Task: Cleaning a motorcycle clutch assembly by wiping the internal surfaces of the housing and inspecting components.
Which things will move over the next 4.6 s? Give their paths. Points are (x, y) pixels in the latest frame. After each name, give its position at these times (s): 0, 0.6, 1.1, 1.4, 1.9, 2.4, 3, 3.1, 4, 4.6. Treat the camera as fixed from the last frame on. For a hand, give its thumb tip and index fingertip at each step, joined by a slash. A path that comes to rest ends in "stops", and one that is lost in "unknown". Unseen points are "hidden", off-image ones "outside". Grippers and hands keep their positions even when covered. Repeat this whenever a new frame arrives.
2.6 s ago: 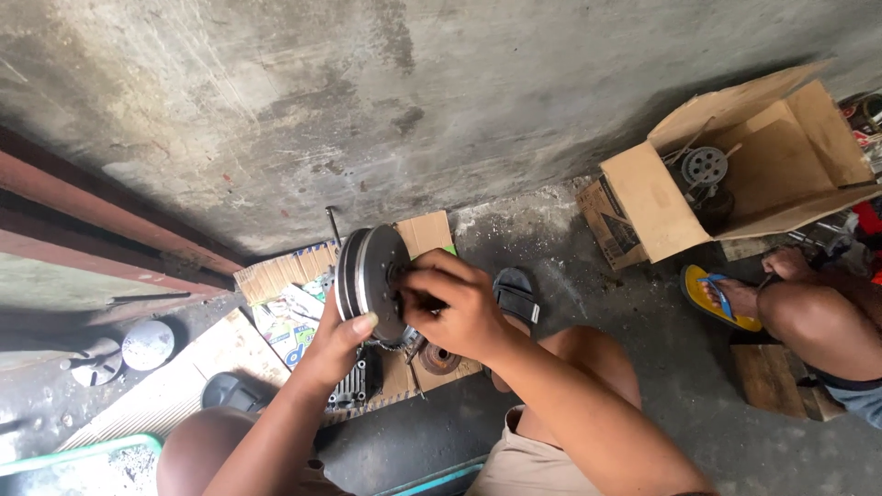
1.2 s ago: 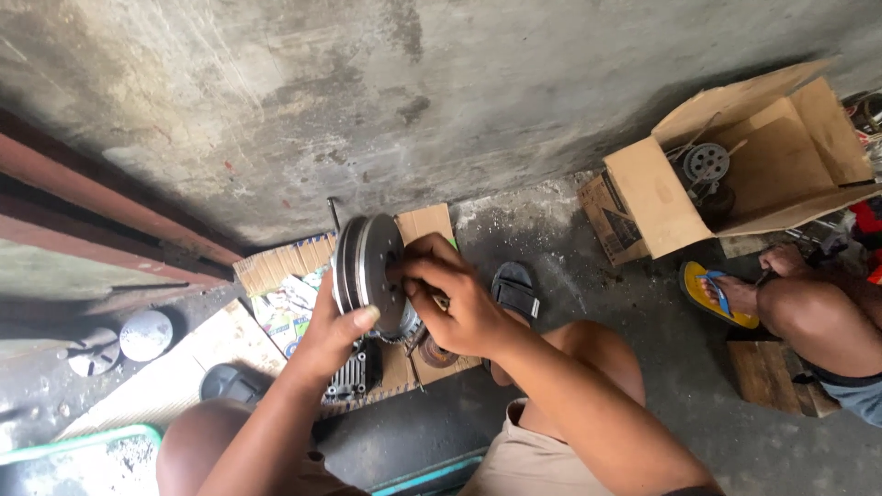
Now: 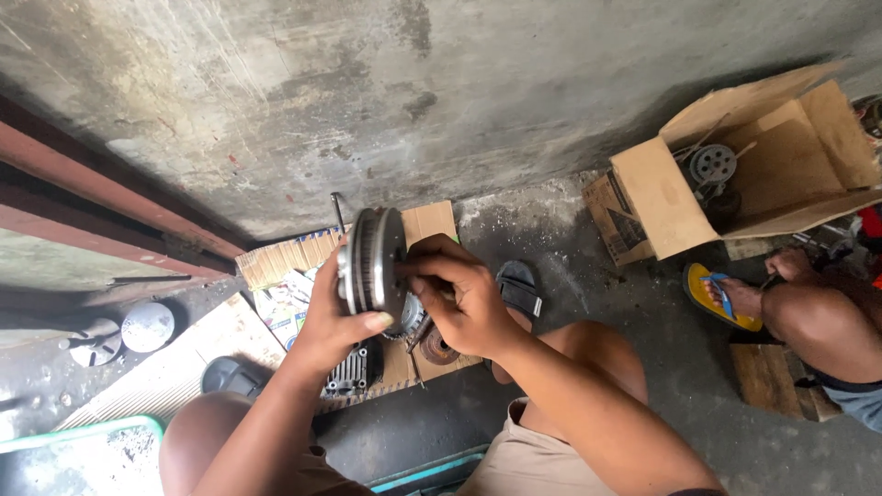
round metal clutch assembly: (375, 266) (372, 261) (425, 253) (434, 253) (456, 244) (474, 221) (518, 196) (491, 211) (370, 252) (287, 229)
dirty brown rag: (422, 281) (434, 287) (384, 257) (376, 248) (403, 235) (420, 249) (388, 282) (388, 287) (423, 271) (340, 318)
left hand: (390, 318)/(381, 244) (398, 318)/(380, 230) (386, 272)/(379, 218) (356, 250)/(367, 264) (381, 269)/(343, 202) (416, 275)/(415, 282) (417, 279)/(398, 290) (432, 281)/(399, 270) (404, 301)/(342, 204) (274, 251)/(285, 210)
right hand: (413, 272)/(396, 272) (412, 285)/(390, 266) (427, 293)/(430, 189) (426, 294)/(419, 200) (450, 259)/(429, 187) (502, 223)/(471, 173) (554, 194)/(524, 150) (526, 203)/(490, 165) (439, 240)/(396, 218) (364, 339)/(357, 327)

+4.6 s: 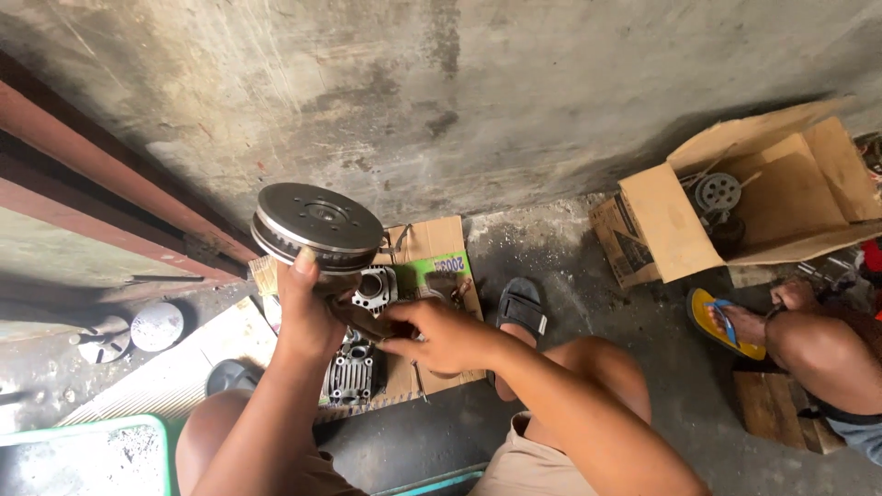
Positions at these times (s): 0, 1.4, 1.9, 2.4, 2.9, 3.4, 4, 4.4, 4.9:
round metal clutch assembly: (317, 231) (368, 297) (365, 315) (369, 316) (355, 315) (365, 333) (358, 330) (337, 327) (332, 318)
dirty brown rag: (361, 320) (405, 310) (418, 337) (433, 332) (404, 345) (412, 352) (416, 355) (392, 354) (373, 337)
left hand: (306, 251)/(315, 213) (323, 295)/(372, 260) (342, 311)/(363, 274) (343, 316)/(359, 266) (315, 313)/(356, 277) (316, 327)/(366, 283) (300, 319)/(356, 285) (295, 319)/(336, 284) (279, 309)/(329, 277)
right hand: (382, 342)/(374, 331) (412, 322)/(404, 318) (398, 327)/(396, 327) (414, 320)/(423, 312) (407, 351)/(399, 352) (438, 363)/(407, 362) (429, 365)/(412, 359) (403, 367)/(393, 349) (367, 343)/(358, 344)

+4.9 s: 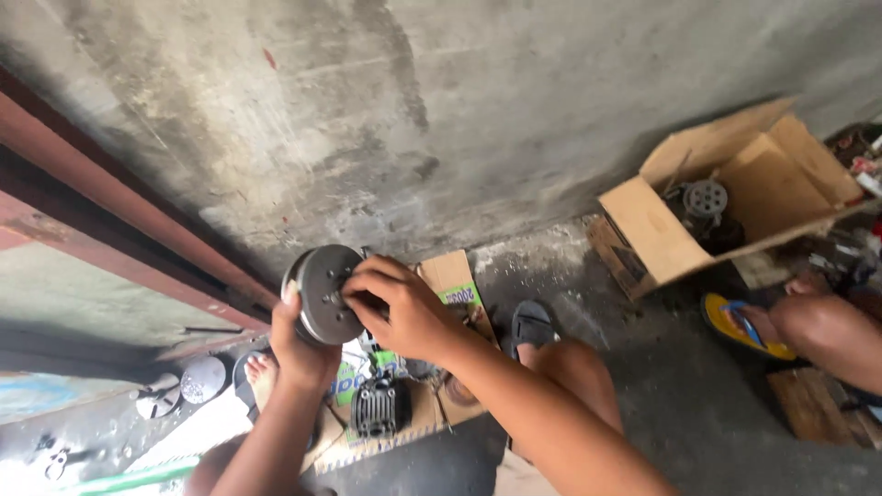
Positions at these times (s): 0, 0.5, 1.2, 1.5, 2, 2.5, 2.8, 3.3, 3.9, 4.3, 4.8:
round metal clutch assembly: (327, 293) (325, 281) (305, 246) (327, 233) (358, 230) (394, 205) (411, 206) (438, 204) (461, 169) (408, 198) (366, 255)
dirty brown rag: (353, 289) (352, 291) (326, 250) (353, 248) (327, 242) (351, 234) (371, 237) (395, 225) (412, 229) (356, 270) hidden
left hand: (284, 285)/(322, 264) (271, 274)/(312, 249) (260, 236)/(295, 233) (285, 233)/(302, 244) (305, 229)/(321, 244) (320, 254)/(338, 266) (347, 261)/(366, 275) (382, 255)/(394, 276) (399, 294)/(392, 309) (359, 266)/(341, 255) (410, 297)/(347, 218)
right hand: (349, 295)/(342, 295) (339, 289)/(323, 269) (334, 264)/(314, 253) (329, 280)/(334, 233) (356, 277)/(365, 188) (382, 229)/(399, 175) (405, 224)/(424, 176) (431, 215)/(454, 183) (446, 170)/(476, 153) (405, 210)/(399, 173) (374, 257)/(362, 226)

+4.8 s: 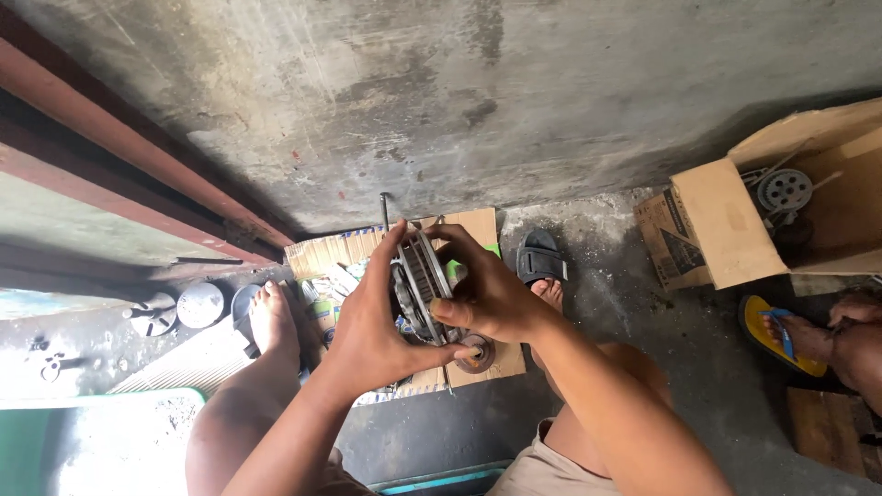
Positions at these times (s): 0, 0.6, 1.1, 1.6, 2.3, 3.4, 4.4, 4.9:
round metal clutch assembly: (420, 285) (412, 286) (388, 270) (248, 244) (333, 279) (387, 295) (382, 287) (394, 272)
dirty brown rag: hidden hidden (426, 310) (356, 300) (450, 239) (433, 297) (415, 284) (442, 282)
left hand: (468, 351)/(400, 223) (473, 355)/(393, 234) (437, 318)/(366, 222) (203, 252)/(234, 217) (299, 301)/(308, 248) (375, 319)/(390, 240) (352, 309)/(381, 234) (392, 298)/(371, 237)
right hand: (436, 306)/(418, 236) (430, 294)/(413, 242) (431, 280)/(395, 227) (389, 333)/(385, 325) (447, 261)/(446, 252) (419, 293)/(416, 275) (415, 285)/(401, 290) (423, 278)/(436, 261)

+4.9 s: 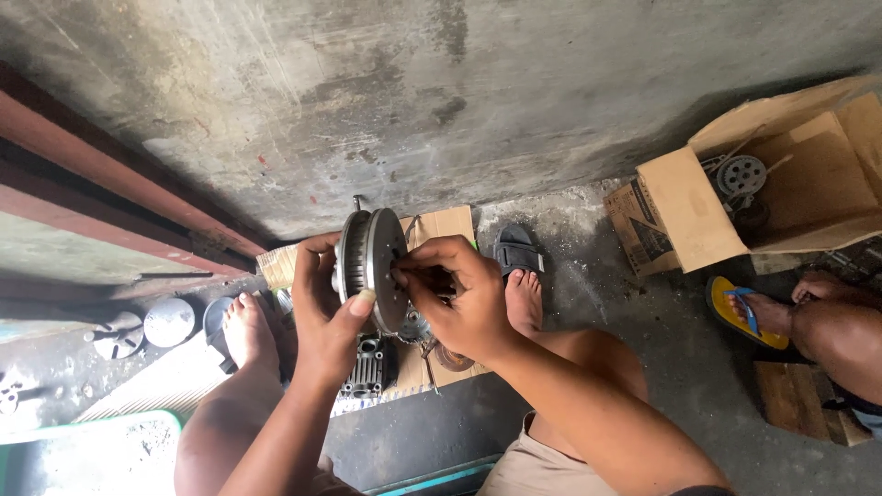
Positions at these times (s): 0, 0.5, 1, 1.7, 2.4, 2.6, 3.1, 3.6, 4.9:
round metal clutch assembly: (371, 271) (363, 267) (409, 262) (476, 216) (565, 187) (521, 206) (422, 281) (338, 257) (354, 263)
dirty brown rag: (420, 278) (401, 266) (366, 267) (419, 235) (415, 280) (375, 298) (386, 286) (396, 274) (435, 235)
left hand: (370, 297)/(345, 237) (352, 308)/(338, 251) (431, 337)/(369, 229) (384, 269)/(399, 293) (402, 303)/(388, 331) (392, 286)/(379, 321) (460, 339)/(382, 214) (314, 272)/(346, 229) (262, 269)/(360, 226)
right hand: (400, 275)/(413, 257) (393, 269)/(412, 259) (404, 284)/(392, 207) (519, 194)/(470, 168) (643, 172)/(557, 155) (574, 199)/(543, 150) (418, 291)/(402, 226) (388, 288)/(372, 227) (442, 244)/(435, 227)

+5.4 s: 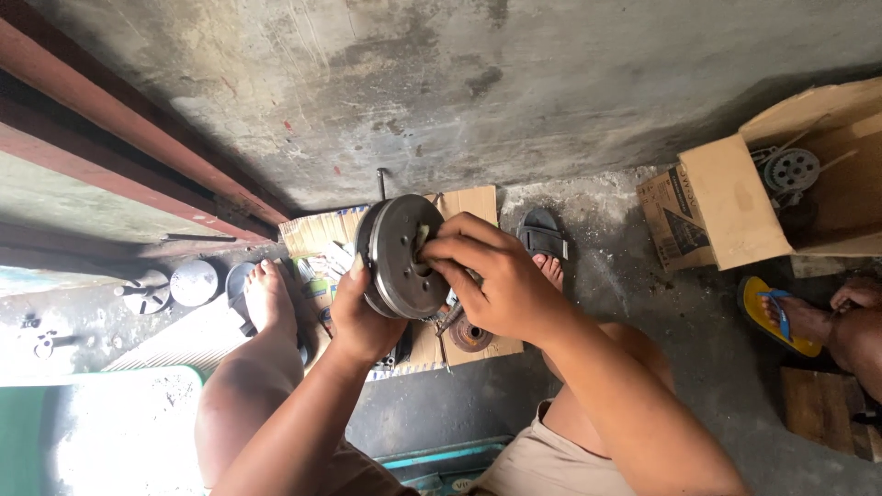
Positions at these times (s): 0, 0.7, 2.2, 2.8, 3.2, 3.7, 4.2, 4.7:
round metal clutch assembly: (402, 256) (398, 259) (397, 260) (391, 249) (381, 235) (435, 221) (433, 231) (417, 260)
dirty brown rag: (425, 244) (420, 251) (426, 266) (417, 250) (416, 241) (401, 222) (414, 239) (409, 253)
left hand: (359, 267)/(409, 234) (360, 269)/(404, 243) (395, 284)/(386, 219) (373, 278)/(378, 211) (341, 272)/(370, 213) (382, 226)/(395, 196) (392, 243)/(409, 251) (401, 247)/(395, 258)
right hand: (437, 254)/(420, 257) (424, 258)/(424, 253) (431, 268)/(427, 268) (424, 260)/(410, 254) (406, 283)/(404, 239) (415, 258)/(426, 201) (453, 208)/(457, 204) (420, 227)/(420, 259)

